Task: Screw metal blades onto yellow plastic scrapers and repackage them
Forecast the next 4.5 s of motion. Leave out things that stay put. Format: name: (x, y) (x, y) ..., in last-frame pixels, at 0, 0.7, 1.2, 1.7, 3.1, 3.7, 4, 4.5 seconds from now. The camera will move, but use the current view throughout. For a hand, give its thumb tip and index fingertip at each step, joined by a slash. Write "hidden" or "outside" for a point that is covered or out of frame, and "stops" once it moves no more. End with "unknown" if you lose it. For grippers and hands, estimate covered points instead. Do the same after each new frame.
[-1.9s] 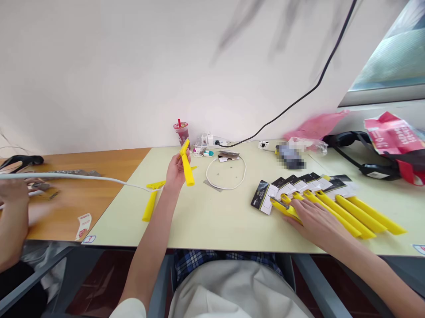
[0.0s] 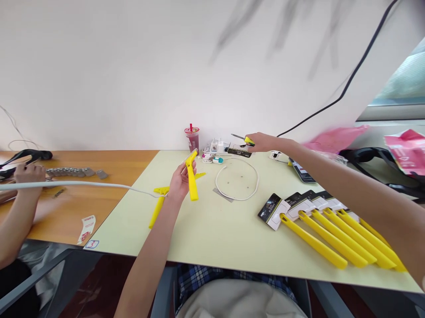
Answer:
yellow plastic scraper: (192, 177) (197, 180) (201, 189) (203, 190) (208, 191) (210, 192) stops
green and yellow screwdriver: (248, 140) (233, 157) (231, 162) (231, 162) (231, 159) (233, 160) (233, 165) (228, 173)
left hand: (186, 162)/(189, 158) (191, 163)/(193, 157) (202, 174)/(203, 166) (202, 175)/(203, 170) (200, 171)/(212, 171) (203, 169)/(214, 171) (210, 173)/(218, 174) (208, 174)/(214, 176)
right hand: (248, 149)/(249, 146) (234, 162)/(234, 161) (231, 164)/(230, 163) (231, 165)/(229, 163) (229, 168)/(230, 167) (229, 167)/(233, 165) (226, 172)/(229, 172) (223, 184)/(224, 179)

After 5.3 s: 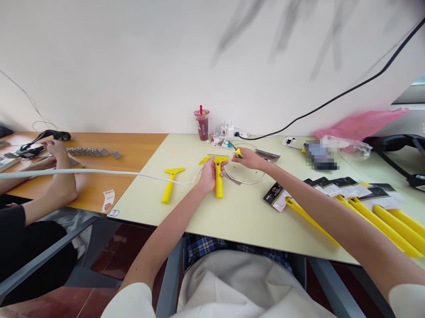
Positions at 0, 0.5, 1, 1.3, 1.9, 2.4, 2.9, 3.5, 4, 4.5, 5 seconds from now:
yellow plastic scraper: (218, 176) (226, 181) (226, 183) (225, 182) (225, 183) (225, 182) (223, 183) (224, 184) (224, 184) stops
green and yellow screwdriver: (238, 153) (237, 157) (248, 161) (248, 163) (252, 163) (251, 165) (249, 164) (250, 164) (250, 164) (251, 163) (248, 167)
left hand: (216, 156)/(223, 156) (226, 164)/(233, 162) (229, 166)/(237, 165) (228, 165)/(236, 165) (230, 165)/(236, 167) (235, 168)/(237, 169) (235, 167)/(236, 169) (234, 166)/(235, 168) (235, 167)/(236, 170) (236, 164)/(236, 166) (236, 163)/(235, 165)
right hand: (231, 159)/(235, 159) (231, 162)/(233, 163) (232, 165)/(242, 167) (236, 166)/(242, 168) (235, 166)/(245, 166) (235, 166)/(245, 166) (234, 165)/(244, 167) (234, 166)/(245, 166) (234, 168)/(245, 167) (236, 160)/(243, 167) (233, 160)/(241, 167)

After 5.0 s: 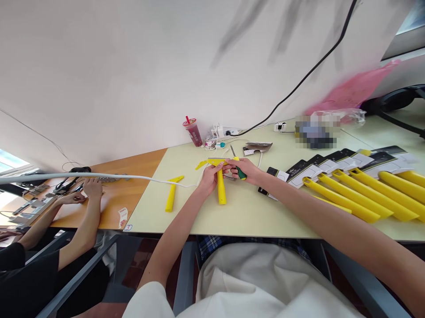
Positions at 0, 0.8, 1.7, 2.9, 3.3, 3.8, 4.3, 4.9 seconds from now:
yellow plastic scraper: (220, 181) (222, 181) (221, 179) (220, 169) (219, 172) (225, 170) (236, 170) (242, 176)
green and yellow screwdriver: (237, 163) (239, 164) (239, 163) (199, 154) (196, 161) (200, 157) (212, 155) (241, 149)
left hand: (225, 161)/(226, 164) (228, 164)/(227, 165) (231, 168)/(227, 166) (207, 158)/(213, 162) (209, 161)/(211, 159) (209, 157)/(214, 161) (223, 161)/(223, 159) (220, 166)/(219, 173)
right hand: (221, 159)/(231, 164) (224, 161)/(233, 164) (224, 159)/(234, 164) (207, 161)/(199, 155) (206, 164)/(197, 163) (209, 162)/(205, 160) (218, 157)/(215, 155) (232, 155)/(243, 158)

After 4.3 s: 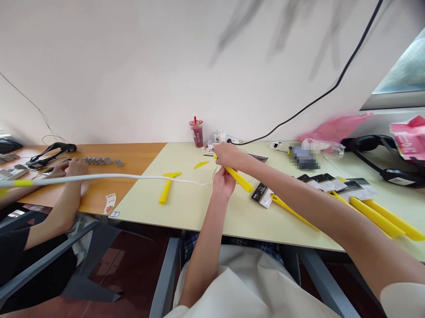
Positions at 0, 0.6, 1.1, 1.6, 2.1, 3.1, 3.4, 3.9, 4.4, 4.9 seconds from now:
yellow plastic scraper: (235, 175) (240, 181) (242, 184) (238, 187) (238, 188) (242, 192) (246, 193) (244, 186) (246, 189) (245, 191)
green and yellow screwdriver: (215, 156) (244, 157) (254, 165) (252, 169) (252, 169) (251, 171) (250, 172) (254, 168) stops
left hand: (224, 164)/(226, 162) (223, 167)/(220, 174) (248, 160)/(248, 160) (245, 165)/(240, 167) (245, 165)/(238, 167) (246, 170)/(240, 168) (246, 172)/(240, 170) (245, 167)/(245, 169) (247, 172)/(248, 171) (244, 173)/(248, 174)
right hand: (221, 160)/(218, 158) (234, 160)/(244, 165) (241, 160)/(250, 168) (239, 162)/(248, 171) (239, 163)/(248, 169) (238, 167)/(245, 171) (238, 169)/(246, 172) (241, 163)/(249, 167) stops

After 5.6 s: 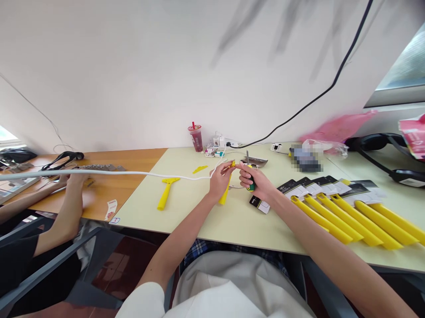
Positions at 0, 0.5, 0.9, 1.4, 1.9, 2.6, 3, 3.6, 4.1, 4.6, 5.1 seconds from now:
green and yellow screwdriver: (250, 172) (243, 174) (243, 173) (245, 156) (238, 143) (234, 150) (234, 150) (235, 149) (233, 150) stops
right hand: (238, 164)/(242, 170) (230, 174)/(238, 179) (229, 173)/(236, 174) (242, 163)/(243, 157) (232, 148)/(236, 138) (230, 153)/(231, 148) (230, 153)/(231, 148) (230, 153)/(232, 148) (228, 153)/(230, 148) (224, 155)/(231, 148) (224, 155)/(227, 148)

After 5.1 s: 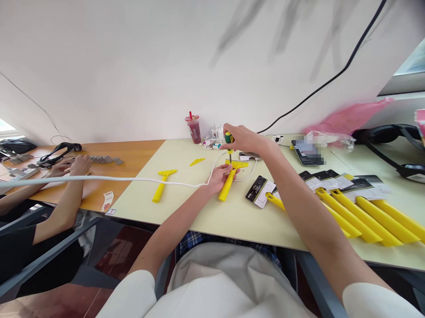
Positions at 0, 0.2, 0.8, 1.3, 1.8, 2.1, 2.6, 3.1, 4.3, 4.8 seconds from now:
right hand: (220, 148)/(224, 139) (221, 146)/(225, 143) (226, 147)/(230, 146) (224, 147)/(227, 146) (226, 147)/(224, 145) (225, 146)/(228, 145) (222, 147)/(225, 145) (223, 146)/(227, 145) (228, 148)/(225, 142) (225, 146)/(226, 144)

